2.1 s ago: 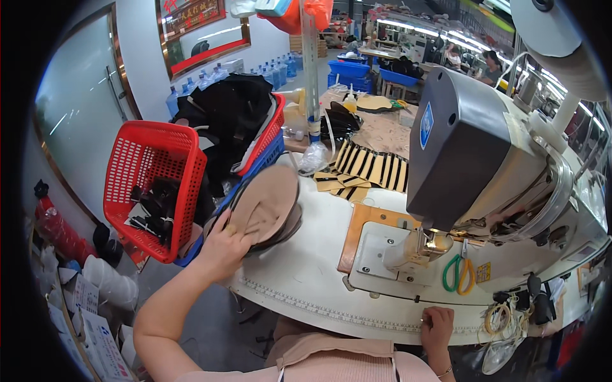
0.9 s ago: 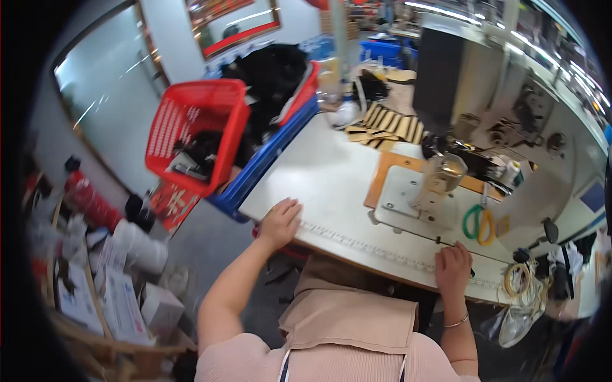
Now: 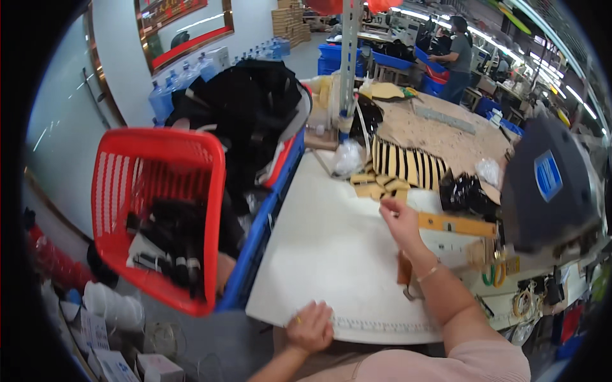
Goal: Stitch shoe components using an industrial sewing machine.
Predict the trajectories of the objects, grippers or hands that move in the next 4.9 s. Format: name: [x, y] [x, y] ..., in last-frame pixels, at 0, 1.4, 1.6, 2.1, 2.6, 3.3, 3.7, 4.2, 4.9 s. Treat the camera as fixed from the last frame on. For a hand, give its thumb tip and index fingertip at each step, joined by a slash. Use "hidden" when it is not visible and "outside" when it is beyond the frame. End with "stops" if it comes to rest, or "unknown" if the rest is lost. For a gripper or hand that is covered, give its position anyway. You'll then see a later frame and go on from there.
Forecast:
stack of glossy black shoe uppers with tan lining: [366, 117] [366, 117] [348, 118] [362, 115] [435, 90] [309, 238] [345, 267] stops
glossy black shoe upper: hidden hidden hidden hidden hidden hidden [342, 210] [455, 315] [460, 322]
small metal thread snips: [485, 307] [485, 307] [485, 307] [485, 307] [485, 307] [485, 307] [474, 304] [474, 305] [492, 282]
left hand: [328, 321]/[330, 310] [336, 368]/[339, 356] [339, 370]/[341, 360] [343, 365]/[346, 358] [339, 339]/[339, 328] [295, 266]/[300, 256] [335, 224]/[337, 214] [445, 302]/[449, 293] [468, 291]/[468, 297]
right hand: [385, 209]/[388, 202] [376, 131]/[364, 105] [375, 132]/[370, 104] [377, 118]/[378, 104] [431, 102]/[432, 103] [387, 297]/[380, 289] [471, 314]/[476, 308] [472, 314]/[477, 306] [471, 328]/[493, 308]

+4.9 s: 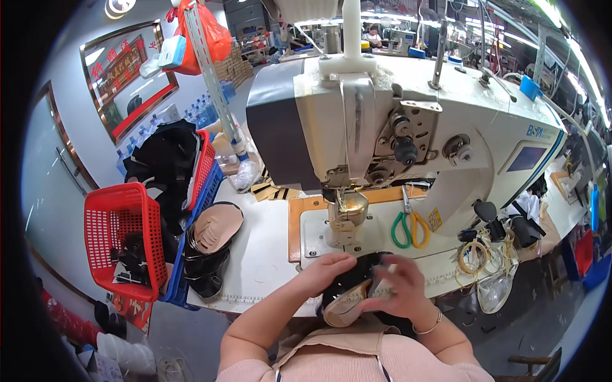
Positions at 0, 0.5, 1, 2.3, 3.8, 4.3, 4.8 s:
glossy black shoe upper: [352, 288] [368, 244] [341, 237] [348, 237] [346, 236] [349, 236] [352, 243]
small metal thread snips: [401, 244] [401, 219] hidden [365, 223] [363, 226] [375, 223] [387, 221]
left hand: [354, 256]/[362, 263] [376, 258]/[371, 251] [336, 208]/[341, 208] [339, 222]/[335, 220] [339, 221]/[336, 218] [350, 236]/[346, 228] [344, 244]/[348, 238]
right hand: [371, 295]/[381, 268] [396, 228]/[405, 219] [385, 197]/[389, 191] [365, 210]/[364, 200] [371, 215]/[357, 199] [389, 203]/[392, 197] [369, 229]/[373, 223]

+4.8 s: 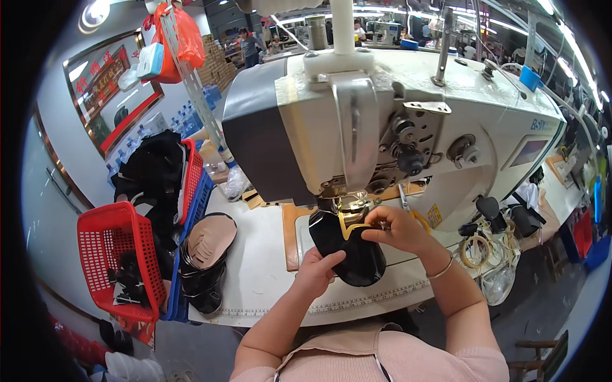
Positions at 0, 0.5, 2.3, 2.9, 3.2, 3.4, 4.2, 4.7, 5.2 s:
glossy black shoe upper: [348, 249] [345, 242] [354, 248] [352, 254] [357, 257] [355, 257] [357, 255] [358, 255] [355, 261]
small metal thread snips: [382, 225] [375, 225] [369, 267] [373, 256] [386, 234] [384, 230] [382, 226] [380, 229] [371, 232]
left hand: [340, 252]/[343, 244] [350, 240]/[348, 238] [347, 245]/[353, 238] [348, 245]/[352, 243] [350, 246]/[355, 235] [348, 235]/[348, 223] [347, 233]/[346, 222] [347, 233]/[342, 221] [348, 234]/[341, 227]
right hand: [365, 234]/[367, 227] [360, 239]/[364, 230] [372, 249]/[370, 246] [366, 243]/[369, 241] [365, 236]/[373, 230] [363, 233]/[366, 225] [362, 234]/[365, 225] [361, 235]/[363, 227] [354, 237]/[361, 226]

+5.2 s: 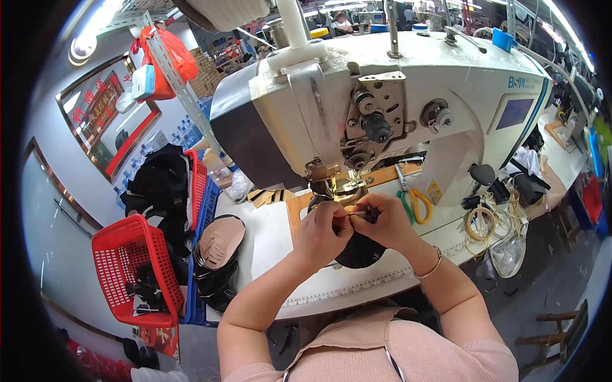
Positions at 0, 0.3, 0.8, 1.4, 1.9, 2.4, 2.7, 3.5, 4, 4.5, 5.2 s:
glossy black shoe upper: [357, 244] [353, 245] [345, 233] [345, 230] [342, 225] [349, 236] [349, 233] [353, 224] [345, 227] [333, 227] [327, 220]
small metal thread snips: [369, 214] [362, 212] [374, 212] [372, 210] [376, 217] [381, 204] [383, 204] [382, 189] [365, 215] [356, 223] [355, 231]
left hand: [347, 219]/[338, 211] [348, 221]/[341, 216] [312, 219]/[298, 213] [343, 230]/[343, 220] [352, 220]/[348, 218] [338, 227]/[334, 219] [339, 227]/[334, 218] [335, 209]/[329, 201] [337, 210]/[329, 198] [329, 200]/[326, 190] [316, 210]/[312, 198]
right hand: [353, 221]/[359, 209] [349, 220]/[357, 208] [359, 219]/[364, 212] [357, 226]/[366, 215] [359, 228]/[370, 221] [367, 216]/[367, 217] [368, 215]/[369, 214] [363, 198]/[369, 188] [351, 211]/[345, 197] [348, 211]/[346, 197] [348, 217]/[349, 206]

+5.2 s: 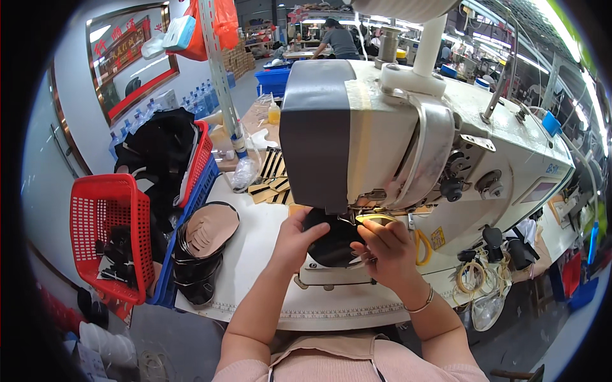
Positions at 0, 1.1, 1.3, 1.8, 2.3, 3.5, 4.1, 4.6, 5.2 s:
glossy black shoe upper: [337, 240] [359, 245] [359, 245] [360, 242] [362, 240] [360, 236] [340, 241] [331, 237] [335, 237]
small metal thread snips: [363, 259] [369, 255] [369, 253] [370, 247] [377, 237] [384, 234] [391, 248] [364, 264] [373, 268]
left hand: [327, 226]/[325, 211] [340, 240]/[348, 229] [339, 234]/[345, 227] [337, 232]/[341, 229] [338, 231]/[344, 228] [332, 230]/[332, 217] [319, 231]/[322, 217] [323, 232]/[318, 212] [326, 232]/[313, 218]
right hand: [360, 242]/[366, 232] [387, 248]/[378, 224] [385, 246]/[378, 223] [387, 239]/[378, 219] [388, 233]/[378, 216] [389, 223]/[386, 211] [384, 232]/[393, 222] [356, 248]/[361, 232] [363, 257]/[370, 238]

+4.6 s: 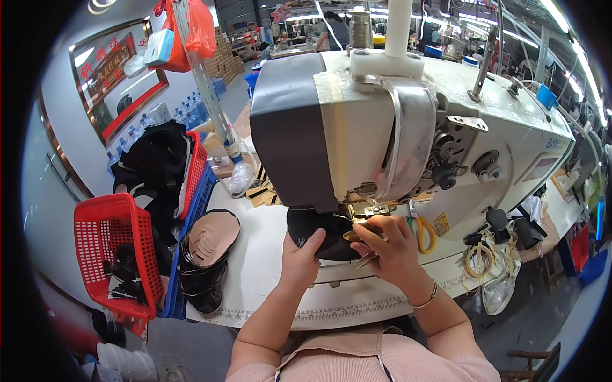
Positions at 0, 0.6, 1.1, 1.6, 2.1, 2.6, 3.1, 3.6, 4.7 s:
glossy black shoe upper: [331, 235] [336, 234] [342, 236] [343, 236] [338, 236] [343, 227] [344, 224] [345, 223] [349, 224]
small metal thread snips: [366, 260] [376, 263] [395, 245] [417, 225] [383, 245] [369, 258] hidden hidden hidden
left hand: [323, 230]/[316, 211] [326, 230]/[311, 218] [327, 239]/[320, 223] [344, 248]/[334, 238] [342, 244]/[334, 234] [328, 226]/[326, 214] [337, 231]/[330, 217] [344, 223]/[337, 212] [346, 222]/[337, 211]
right hand: [358, 243]/[360, 227] [365, 252]/[371, 232] [393, 227]/[388, 220] [395, 223]/[392, 209] [388, 229]/[371, 219] [379, 242]/[367, 226] [375, 244]/[367, 225] [563, 187]/[566, 181] [556, 184]/[559, 182]

